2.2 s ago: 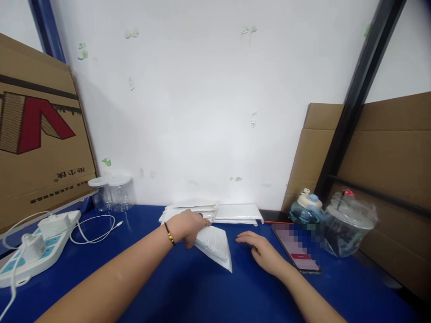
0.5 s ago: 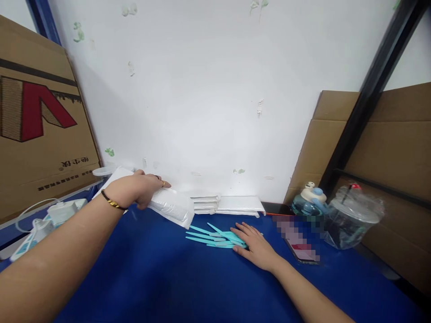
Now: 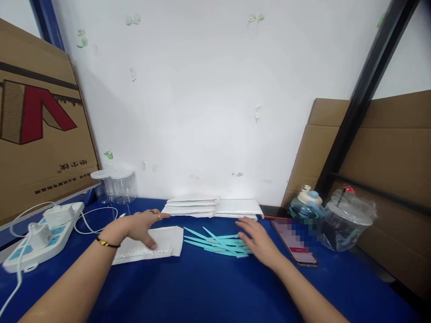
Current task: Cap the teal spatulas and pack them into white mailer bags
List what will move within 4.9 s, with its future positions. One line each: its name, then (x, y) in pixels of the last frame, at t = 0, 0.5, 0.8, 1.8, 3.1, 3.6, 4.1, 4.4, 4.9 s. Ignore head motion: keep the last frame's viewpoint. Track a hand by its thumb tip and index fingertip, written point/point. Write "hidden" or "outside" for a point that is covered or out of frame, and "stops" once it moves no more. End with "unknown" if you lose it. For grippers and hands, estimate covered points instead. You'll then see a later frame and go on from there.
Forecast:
white bubble mailer bag: (150, 245) (167, 206) stops
teal spatula: hidden (224, 234) (223, 231) (220, 216) (220, 216) hidden hidden hidden hidden
left hand: (153, 246)/(172, 218) (213, 238)/(212, 234) (215, 235)/(212, 231) (212, 234)/(213, 232) (220, 224)/(222, 227) (209, 221)/(212, 222) (223, 233)/(225, 233) (213, 220)/(213, 225) (217, 233)/(217, 232)
right hand: (241, 234)/(235, 225) (241, 236)/(239, 234) (241, 236)/(240, 235) (232, 233)/(230, 231) (245, 234)/(245, 233) (246, 225)/(246, 226) (247, 244)/(248, 243) (247, 229)/(249, 231) (239, 239)/(238, 235)

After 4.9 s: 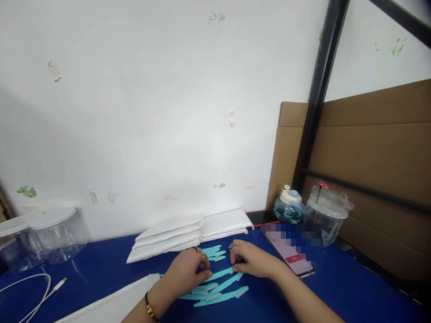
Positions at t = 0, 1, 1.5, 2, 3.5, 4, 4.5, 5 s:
teal spatula: hidden hidden hidden hidden hidden (191, 297) (196, 288) (213, 262)
teal spatula: (222, 298) (222, 298) (222, 298) (222, 298) (221, 278) (209, 257) hidden hidden
left hand: (209, 273)/(208, 271) (211, 268)/(209, 266) (199, 258)/(194, 265) (201, 283)/(200, 278) (221, 284)/(215, 286) (201, 260)/(198, 264) (206, 267)/(207, 266) (208, 260)/(204, 266)
right hand: (236, 271)/(234, 266) (242, 282)/(242, 273) (244, 255)/(244, 255) (239, 251)/(238, 255) (239, 286)/(239, 280) (239, 256)/(240, 254) (216, 289)/(215, 282) (229, 259)/(230, 260)

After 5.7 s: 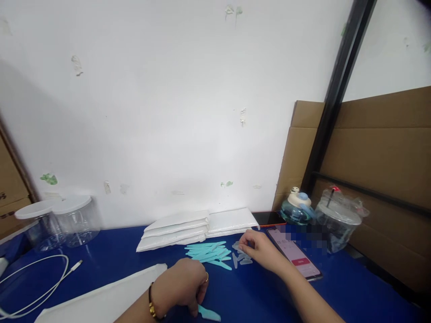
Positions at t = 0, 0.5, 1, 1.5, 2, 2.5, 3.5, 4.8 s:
teal spatula: (202, 310) (222, 261) (221, 277) (218, 299) (221, 299) (221, 297) (216, 305) (216, 305)
teal spatula: hidden hidden hidden (218, 268) (218, 268) (218, 268) (215, 272) (215, 288)
left hand: (194, 320)/(199, 306) (216, 267)/(216, 266) (224, 288)/(224, 285) (219, 298)/(218, 304) (215, 300)/(217, 299) (216, 301)/(218, 299) (209, 282)/(213, 270) (204, 291)/(208, 293)
right hand: (241, 246)/(241, 250) (235, 255)/(244, 267) (253, 261)/(249, 259) (253, 267)/(248, 271) (244, 290)/(242, 295) (246, 290)/(243, 295) (234, 274)/(233, 274) (241, 273)/(241, 279)

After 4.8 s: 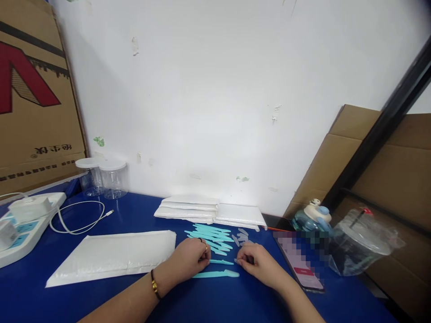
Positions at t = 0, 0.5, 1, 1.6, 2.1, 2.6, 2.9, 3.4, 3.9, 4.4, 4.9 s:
teal spatula: hidden hidden (212, 252) (219, 257) (217, 262) stops
teal spatula: hidden hidden hidden hidden hidden (213, 250) (218, 253) (219, 257) (216, 254) hidden hidden
teal spatula: hidden hidden hidden hidden hidden hidden hidden hidden (209, 243) (215, 253) (219, 257)
translucent plastic cap: (236, 261) (234, 268) stops
translucent plastic cap: hidden hidden (251, 253) (236, 259) (233, 262) (233, 262) (233, 262) (233, 262) (233, 262) hidden hidden
translucent plastic cap: hidden hidden hidden hidden hidden (242, 251) (235, 256) (232, 259) (232, 257) hidden hidden
left hand: (205, 262)/(208, 265) (212, 264)/(213, 263) (208, 248)/(204, 251) (214, 255)/(211, 258) (213, 253)/(213, 252) (209, 247)/(206, 250) (212, 250)/(208, 254) (215, 254)/(211, 257) (203, 239)/(202, 242) (207, 248)/(204, 255) (214, 253)/(212, 256)
right hand: (241, 259)/(240, 264) (239, 256)/(236, 261) (257, 255)/(252, 255) (239, 257)/(233, 259) (245, 248)/(240, 249) (245, 250)/(244, 255) (238, 254)/(237, 259) (233, 256)/(233, 262) (249, 246)/(247, 248) (244, 254)/(242, 260) (236, 257)/(235, 263)

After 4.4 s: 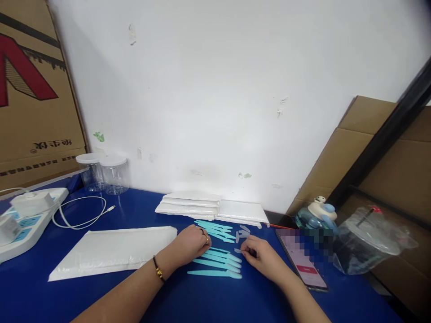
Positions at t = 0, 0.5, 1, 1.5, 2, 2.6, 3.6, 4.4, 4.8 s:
left hand: (208, 245)/(205, 251) (215, 249)/(213, 252) (208, 239)/(213, 236) (209, 236)/(216, 236) (207, 239)/(219, 229) (213, 235)/(212, 237) (211, 235)/(210, 236) (208, 236)/(208, 234) (212, 236)/(217, 224)
right hand: (246, 251)/(244, 256) (238, 253)/(236, 260) (241, 244)/(238, 245) (250, 248)/(244, 249) (248, 247)/(243, 249) (246, 245)/(243, 248) (233, 228)/(225, 225) (237, 230)/(231, 219) (230, 238)/(226, 230)

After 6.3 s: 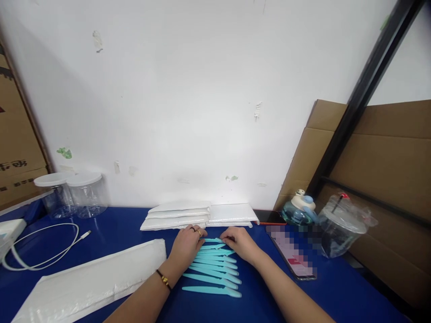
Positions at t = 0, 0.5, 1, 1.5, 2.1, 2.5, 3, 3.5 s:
translucent plastic cap: hidden (234, 239) (229, 241) (231, 240) (234, 238) (229, 245) (224, 244) (224, 244)
translucent plastic cap: hidden hidden hidden hidden hidden hidden (244, 229) (237, 243)
left hand: (204, 239)/(206, 238) (203, 247)/(205, 250) (204, 245)/(204, 252) (206, 241)/(209, 241) (203, 249)/(204, 249) (204, 248)/(205, 250) (207, 254)/(209, 252) (206, 256)/(207, 254)
right hand: (228, 238)/(222, 239) (240, 241)/(236, 244) (235, 240)/(232, 245) (231, 236)/(227, 239) (240, 238)/(237, 242) (234, 244)/(232, 248) (245, 230)/(241, 231) (243, 243)/(241, 246)

